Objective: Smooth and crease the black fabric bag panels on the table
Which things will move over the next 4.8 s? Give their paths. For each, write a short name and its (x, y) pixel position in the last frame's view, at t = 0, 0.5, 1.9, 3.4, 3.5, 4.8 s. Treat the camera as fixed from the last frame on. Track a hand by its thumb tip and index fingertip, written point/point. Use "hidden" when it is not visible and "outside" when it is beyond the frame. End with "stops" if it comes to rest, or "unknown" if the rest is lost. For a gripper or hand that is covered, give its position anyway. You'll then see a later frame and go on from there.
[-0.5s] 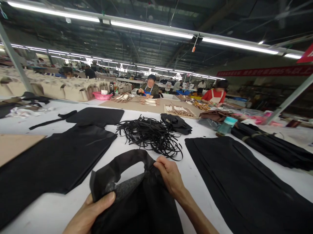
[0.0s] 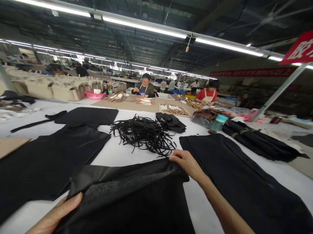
black fabric panel with slit: (132, 201) (140, 198) (140, 212) outside (141, 233) (134, 232)
right hand: (169, 158)/(174, 163) (176, 148)/(178, 157) (184, 174)/(183, 179) outside/(151, 210) outside/(153, 214) (154, 185)/(150, 182)

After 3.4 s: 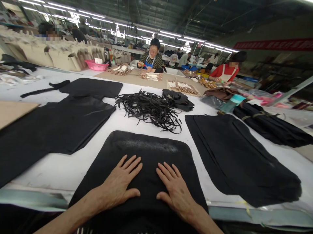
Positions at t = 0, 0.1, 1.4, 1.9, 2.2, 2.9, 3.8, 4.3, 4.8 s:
black fabric panel with slit: (144, 185) (144, 185) (139, 183) (139, 180) (136, 180) (141, 179) (145, 170) stops
left hand: (140, 196)/(145, 166) (138, 202)/(144, 169) (147, 200)/(156, 183) (152, 209)/(161, 178) (151, 207)/(161, 176) (120, 149)/(122, 142) (119, 141)/(117, 144) (120, 140)/(117, 143) (114, 152)/(111, 155)
right hand: (155, 198)/(154, 170) (156, 204)/(155, 173) (158, 153)/(154, 150) (147, 148)/(150, 151) (149, 137)/(150, 139) (180, 154)/(177, 149) (180, 146)/(179, 148) (180, 148)/(177, 151) (182, 155)/(182, 158)

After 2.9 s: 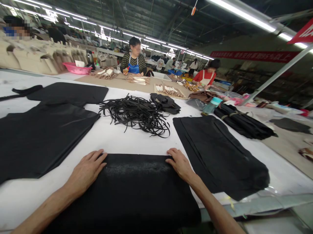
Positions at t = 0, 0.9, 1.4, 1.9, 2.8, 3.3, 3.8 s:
black fabric panel with slit: (130, 194) (134, 182) (134, 183) (133, 182) (136, 176) stops
left hand: (105, 162)/(107, 154) (103, 153)/(101, 157) (104, 151)/(101, 156) (97, 167)/(94, 171) unknown
right hand: (169, 159)/(167, 155) (169, 151)/(168, 154) (169, 153)/(166, 156) (171, 161)/(171, 164) (177, 164)/(168, 157) (176, 164)/(168, 157) (174, 157)/(169, 157)

